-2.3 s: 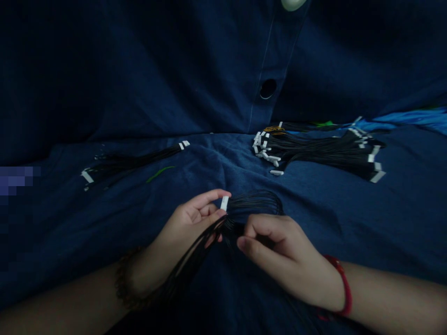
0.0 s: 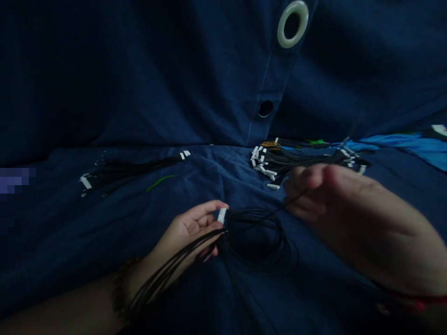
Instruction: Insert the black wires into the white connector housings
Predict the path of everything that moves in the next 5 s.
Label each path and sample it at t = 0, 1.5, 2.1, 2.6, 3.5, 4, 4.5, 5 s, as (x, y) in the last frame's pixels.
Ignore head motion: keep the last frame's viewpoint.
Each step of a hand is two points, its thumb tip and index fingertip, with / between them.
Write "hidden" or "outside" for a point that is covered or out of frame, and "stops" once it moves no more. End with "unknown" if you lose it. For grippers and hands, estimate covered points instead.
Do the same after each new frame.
black wire bundle with white connectors: (228, 233) (224, 249) (225, 248) (229, 251) (224, 232) (225, 235) (225, 231) (229, 247)
left hand: (229, 226)/(228, 208) (231, 233)/(229, 215) (230, 232)/(229, 216) (231, 241)/(237, 224) (228, 221)/(226, 206) (227, 222)/(228, 210) (229, 224)/(224, 208) (231, 234)/(234, 219)
right hand: (333, 168)/(323, 182) (283, 272)/(277, 296) (281, 271)/(276, 292) (278, 267)/(274, 285) (273, 293)/(256, 301) (244, 270)/(237, 257) (318, 171)/(319, 185) (264, 261)/(275, 290)

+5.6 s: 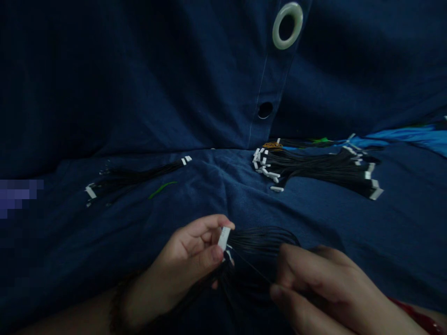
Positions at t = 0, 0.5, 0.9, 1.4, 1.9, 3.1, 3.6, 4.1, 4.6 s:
black wire bundle with white connectors: (229, 257) (229, 257) (233, 261) (236, 261) (224, 236) (229, 241) stops
left hand: (228, 246)/(235, 228) (229, 246)/(236, 227) (235, 256)/(241, 236) (237, 246)/(240, 230) (224, 227)/(226, 209) (230, 234)/(230, 213) stops
right hand: (279, 288)/(291, 319) (288, 287)/(283, 312) (279, 281)/(272, 300) (264, 262)/(260, 271) unknown

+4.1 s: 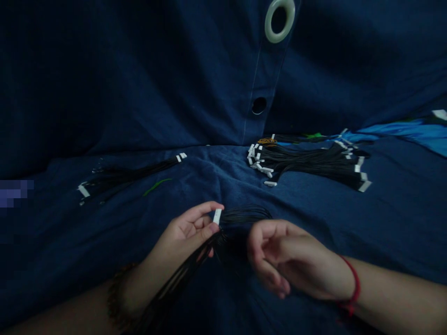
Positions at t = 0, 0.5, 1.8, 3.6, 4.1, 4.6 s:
black wire bundle with white connectors: (221, 234) (222, 234) (220, 248) (218, 229) stops
left hand: (223, 224)/(222, 207) (224, 225)/(222, 209) (220, 238)/(226, 220) (220, 220)/(220, 205) stops

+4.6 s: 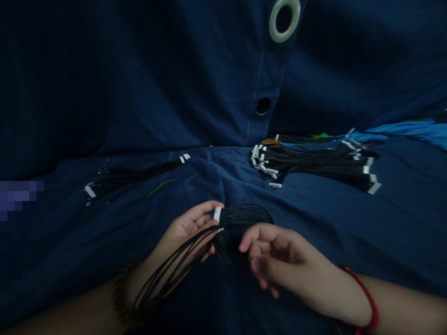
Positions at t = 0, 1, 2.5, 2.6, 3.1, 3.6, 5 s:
black wire bundle with white connectors: (223, 232) (233, 254) (239, 258) (238, 258) (216, 223) (221, 231) (221, 233)
left hand: (222, 224)/(223, 207) (231, 248)/(235, 229) (238, 253)/(241, 238) (236, 250)/(239, 234) (215, 219)/(214, 200) (222, 223)/(221, 206) (223, 224)/(223, 208)
right hand: (251, 266)/(242, 255) (270, 269)/(271, 288) (261, 260)/(267, 285) (260, 259)/(265, 281) (297, 286)/(298, 299) (238, 281)/(240, 287) (279, 231)/(274, 241)

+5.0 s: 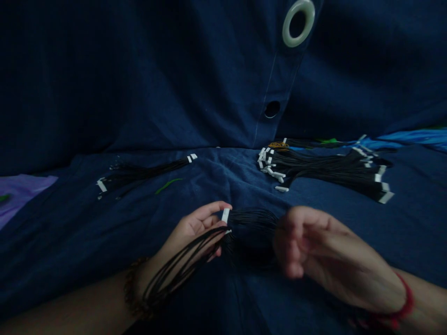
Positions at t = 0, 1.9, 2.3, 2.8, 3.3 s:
black wire bundle with white connectors: (229, 233) (234, 254) (241, 258) (224, 226) (227, 230)
left hand: (231, 224)/(231, 208) (233, 246)/(238, 227) (243, 250)/(247, 232) (229, 219)/(224, 202) (228, 219)/(227, 205)
right hand: (289, 234)/(285, 242) (285, 274)/(285, 292) (277, 263)/(266, 279) (275, 295)/(252, 308) (244, 280)/(247, 305)

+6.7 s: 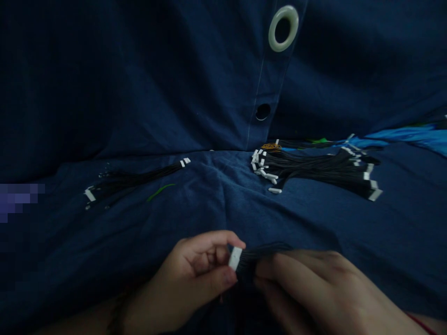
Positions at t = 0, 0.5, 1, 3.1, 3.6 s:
black wire bundle with white connectors: (237, 273) (217, 234) (218, 234) (234, 274) (234, 272)
left hand: (238, 269)/(244, 248) (221, 226)/(219, 208) (221, 226)/(219, 206) (231, 271)/(237, 247) (228, 271)/(236, 244)
right hand: (280, 277)/(266, 295) (285, 281)/(263, 283) (244, 331)/(226, 328) unknown

